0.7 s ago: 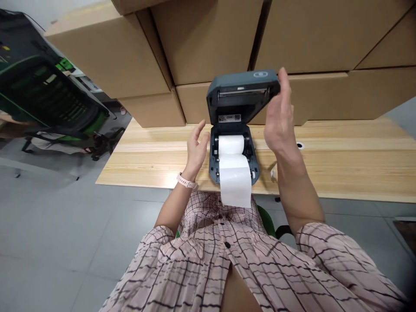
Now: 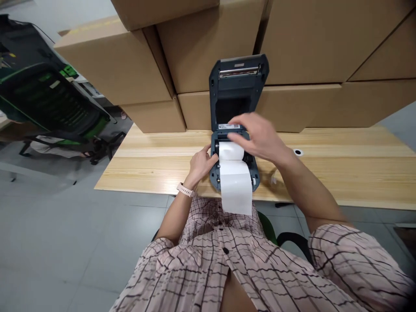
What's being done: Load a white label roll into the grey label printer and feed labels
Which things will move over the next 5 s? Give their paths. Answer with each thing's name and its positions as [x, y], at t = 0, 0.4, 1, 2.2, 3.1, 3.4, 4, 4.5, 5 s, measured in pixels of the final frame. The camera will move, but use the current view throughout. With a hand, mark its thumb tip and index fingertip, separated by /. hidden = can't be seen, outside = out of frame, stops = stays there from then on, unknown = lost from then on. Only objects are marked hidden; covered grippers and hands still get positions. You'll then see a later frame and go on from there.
large white label roll: [231, 151] [229, 151] [274, 124] [262, 136] stops
small white paper roll: [296, 153] [296, 153] hidden [274, 151] [229, 158] stops
left hand: [216, 155]/[214, 146] [214, 156]/[218, 152] [214, 156]/[218, 152] [214, 156]/[219, 148] [215, 156]/[220, 147] [216, 156]/[219, 146] [218, 153]/[214, 144] [223, 152]/[215, 132] [223, 155]/[210, 137]
right hand: [229, 131]/[228, 113] [224, 157]/[216, 135] [266, 138]/[260, 95] [278, 159]/[259, 154] [230, 171]/[219, 152] [231, 172]/[220, 160] [231, 185]/[221, 176] stops

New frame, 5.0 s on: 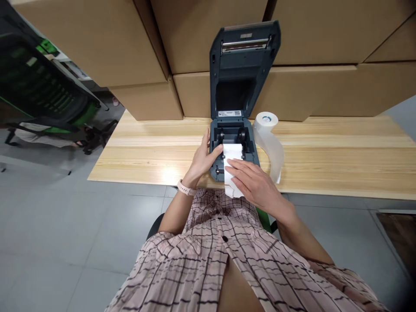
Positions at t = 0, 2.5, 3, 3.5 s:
grey label printer: [231, 122] [237, 151] [240, 130] hidden
left hand: [223, 145]/[209, 126] [243, 186]/[235, 197] [240, 186]/[233, 199] [240, 184]/[235, 196]
right hand: [233, 180]/[222, 170] [246, 172]/[244, 153] [274, 135]/[287, 86] unknown

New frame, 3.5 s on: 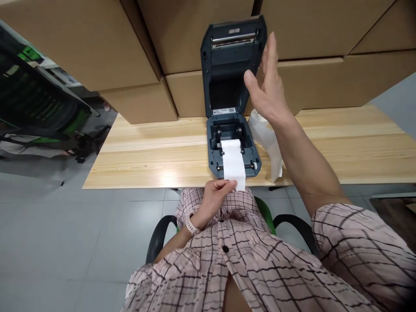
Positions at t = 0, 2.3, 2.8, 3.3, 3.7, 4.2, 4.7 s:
large white label roll: [257, 122] [257, 122] [261, 120] [244, 115] [227, 137] stops
small white paper roll: [231, 145] [288, 134] [285, 137] stops
left hand: [240, 180]/[236, 193] [215, 144]/[208, 119] [216, 142]/[201, 120] [214, 143]/[205, 121] [213, 144]/[206, 121] [214, 142]/[209, 122] [213, 140]/[208, 128]

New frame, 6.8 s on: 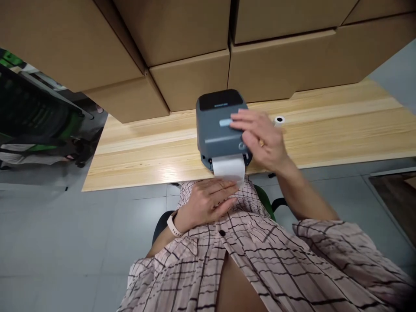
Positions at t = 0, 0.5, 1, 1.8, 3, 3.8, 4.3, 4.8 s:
grey label printer: [222, 127] [224, 133] [224, 133] [222, 134] [226, 122] [218, 107] [218, 105] [218, 109]
large white label roll: [220, 126] [220, 126] [220, 126] [220, 126] [220, 126] [220, 126] [219, 131] [277, 94]
left hand: [236, 200]/[242, 192] [215, 148]/[203, 132] [216, 148]/[206, 133] [214, 175]/[213, 182] [188, 142]/[192, 120] [204, 137]/[199, 124] [202, 138]/[204, 129] [203, 138]/[204, 126]
right hand: [244, 133]/[227, 127] [241, 148]/[245, 124] [239, 152]/[249, 122] [232, 152]/[223, 146] [269, 131]/[256, 99] [225, 16]/outside [216, 140]/[198, 113] [272, 111]/[260, 56]

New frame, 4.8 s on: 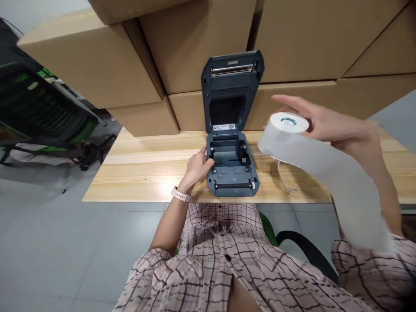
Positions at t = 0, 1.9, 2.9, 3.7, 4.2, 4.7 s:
large white label roll: [286, 132] [262, 135] stops
right hand: [281, 146]/[271, 97] [228, 166]/[223, 159] [233, 188]/[223, 181] [234, 188]/[223, 181] [254, 169]/[244, 164] unknown

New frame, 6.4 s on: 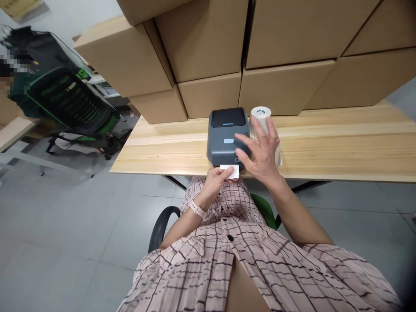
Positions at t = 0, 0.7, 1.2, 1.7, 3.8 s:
grey label printer: [229, 136] [227, 123] [226, 114] [221, 110] hidden
right hand: [235, 152]/[235, 136] [243, 143]/[243, 107] [247, 25]/[249, 23] [224, 106]/[224, 114] [274, 125]/[272, 113]

